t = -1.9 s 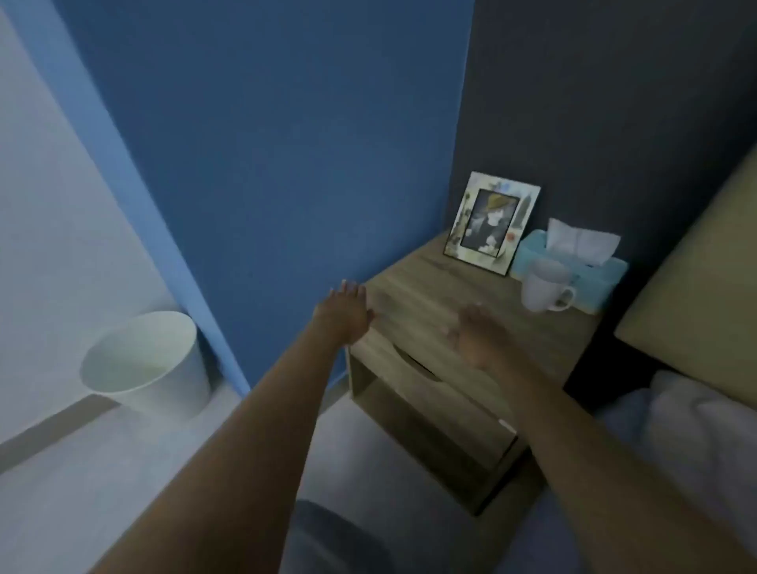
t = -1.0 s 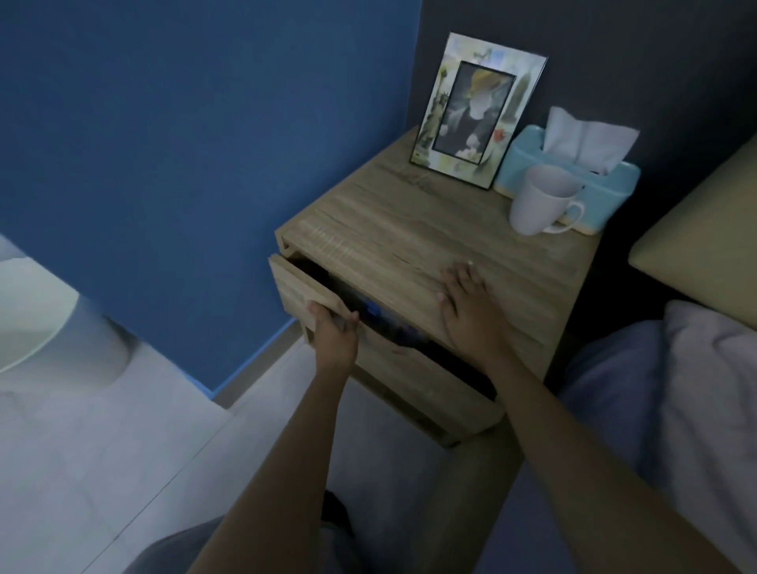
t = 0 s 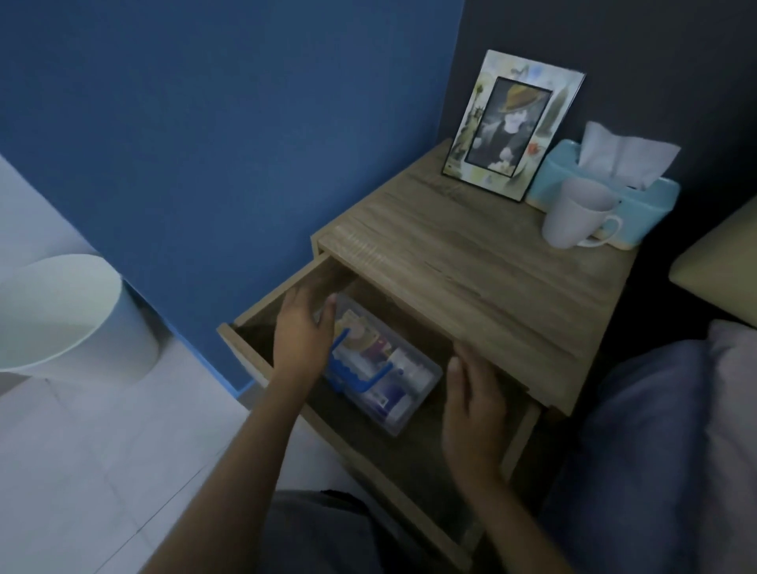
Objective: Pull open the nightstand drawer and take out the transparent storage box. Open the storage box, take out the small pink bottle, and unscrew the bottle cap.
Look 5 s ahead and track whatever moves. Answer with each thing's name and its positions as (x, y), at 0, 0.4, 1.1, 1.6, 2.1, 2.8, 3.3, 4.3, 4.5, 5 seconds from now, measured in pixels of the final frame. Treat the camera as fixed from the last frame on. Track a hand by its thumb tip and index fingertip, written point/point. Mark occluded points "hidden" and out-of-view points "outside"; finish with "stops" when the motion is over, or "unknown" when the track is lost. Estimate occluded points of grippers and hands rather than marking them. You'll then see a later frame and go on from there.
transparent storage box with blue handle: (374, 363) (370, 360) (412, 243) (458, 219) (457, 208) stops
round pink bottle cap: (359, 327) (359, 327) (378, 205) hidden hidden hidden hidden (432, 184) (432, 184) (453, 207)
left hand: (332, 293)/(319, 281) (337, 301)/(331, 328) (334, 166)/(315, 209) (399, 179)/(387, 218) (454, 207)/(465, 245) (453, 234)/(460, 246) (383, 208)/(369, 198) (393, 197)/(374, 189) (421, 171)/(409, 155) (433, 182)/(418, 180)
right hand: (452, 365)/(455, 342) (416, 376)/(404, 380) (501, 234)/(469, 255) (505, 194)/(500, 217) (512, 182)/(494, 209) (512, 181)/(493, 207) (541, 217)/(508, 220) (532, 117)/(509, 134) (525, 162)/(504, 169) (520, 191)/(502, 195)

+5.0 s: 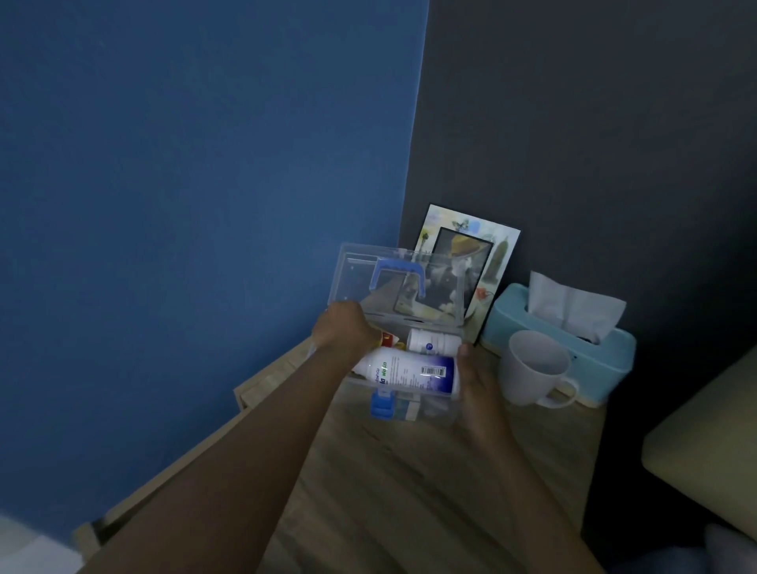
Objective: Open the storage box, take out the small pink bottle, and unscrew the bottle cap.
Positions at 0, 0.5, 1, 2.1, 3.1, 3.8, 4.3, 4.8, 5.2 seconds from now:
small clear pill bottle: hidden (410, 419) (436, 505) (434, 510) (431, 512) (435, 516) (452, 517) (460, 518) (461, 514)
round pink bottle cap: (382, 374) (403, 417) (428, 498) (428, 513) (423, 507) (414, 514) (428, 520) (433, 509) (429, 506)
left hand: (371, 333)/(357, 328) (396, 410)/(407, 401) (432, 498)/(446, 497) (426, 507)/(433, 486) (427, 506)/(431, 491) (418, 496)/(428, 514) (438, 529)/(436, 504) (436, 525)/(437, 492) (435, 522)/(426, 483)
right hand: (460, 351)/(445, 349) (417, 406)/(403, 388) (444, 507)/(426, 479) (439, 512)/(420, 488) (436, 514)/(422, 485) (439, 507)/(425, 479) (444, 521)/(446, 498) (455, 528)/(454, 495) (455, 528)/(460, 482)

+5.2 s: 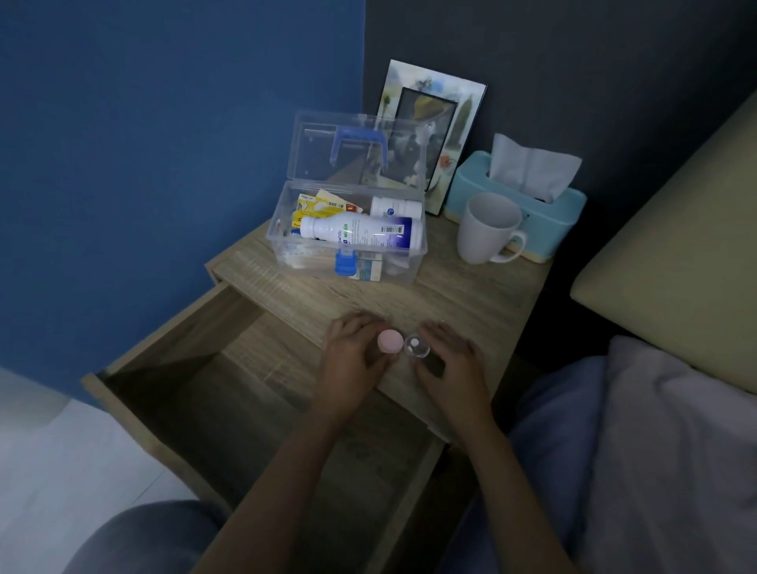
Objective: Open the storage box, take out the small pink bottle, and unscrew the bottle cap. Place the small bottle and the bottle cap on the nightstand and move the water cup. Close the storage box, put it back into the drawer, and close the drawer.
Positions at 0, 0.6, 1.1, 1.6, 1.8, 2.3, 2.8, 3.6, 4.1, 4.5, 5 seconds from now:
white mug: (488, 228) (488, 228) (491, 231) (474, 292) stops
left hand: (394, 350)/(388, 324) (385, 336)/(377, 302) (386, 338)/(378, 304) (380, 336)/(377, 305) (381, 336)/(377, 305) (364, 303)/(361, 279) (287, 187)/(300, 192) (285, 195)/(301, 212) (285, 236)/(269, 244) (339, 253)/(358, 276) (349, 243)/(353, 271)
right hand: (412, 355)/(417, 323) (528, 230)/(526, 232) (525, 236)/(509, 245) (519, 295)/(498, 309) (519, 298)/(499, 309) (527, 245)/(519, 246) (424, 123)/(434, 157) (411, 206)/(405, 215) (411, 214)/(406, 217) stops

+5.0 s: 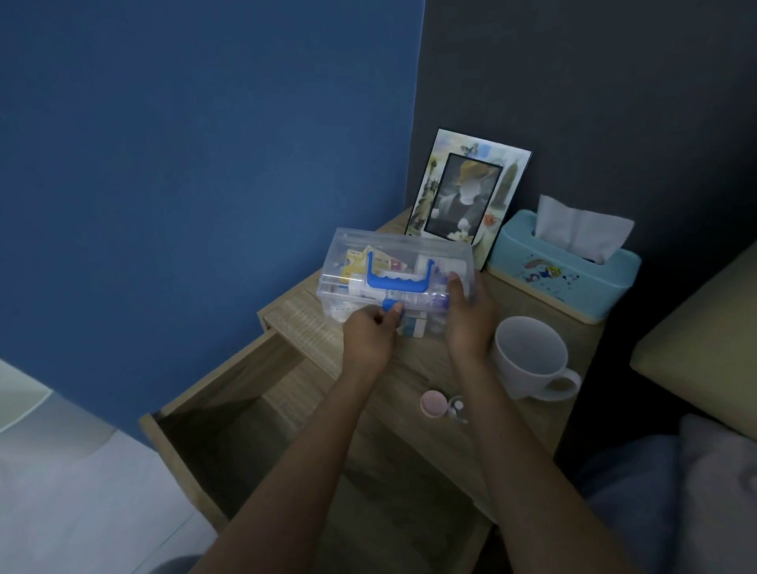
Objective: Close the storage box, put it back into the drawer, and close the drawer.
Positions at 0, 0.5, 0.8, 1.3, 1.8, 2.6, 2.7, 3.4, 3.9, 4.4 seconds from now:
wooden nightstand drawer: (313, 462) (313, 462) (313, 462) (313, 462) (313, 462) (313, 462) (313, 462) (276, 544) (294, 508) (310, 449)
transparent storage box with blue handle: (396, 282) (400, 280) (397, 282) (347, 318) (258, 435) (284, 457) (285, 457) (255, 472) stops
left hand: (396, 300)/(399, 328) (359, 249)/(352, 284) (349, 241)/(336, 257) (298, 264)/(294, 285) (235, 341)/(240, 332) (259, 398)/(263, 406) (259, 398)/(264, 406) (192, 414)/(146, 404) (223, 392)/(191, 388) (263, 352)/(276, 360)
right hand: (455, 273)/(452, 271) (455, 273)/(460, 268) (457, 245)/(471, 261) (435, 289)/(425, 304) (349, 434)/(370, 415) (348, 467)/(370, 459) (348, 470)/(368, 461) (335, 389)/(372, 347) (336, 387)/(372, 354) (335, 390)/(373, 354)

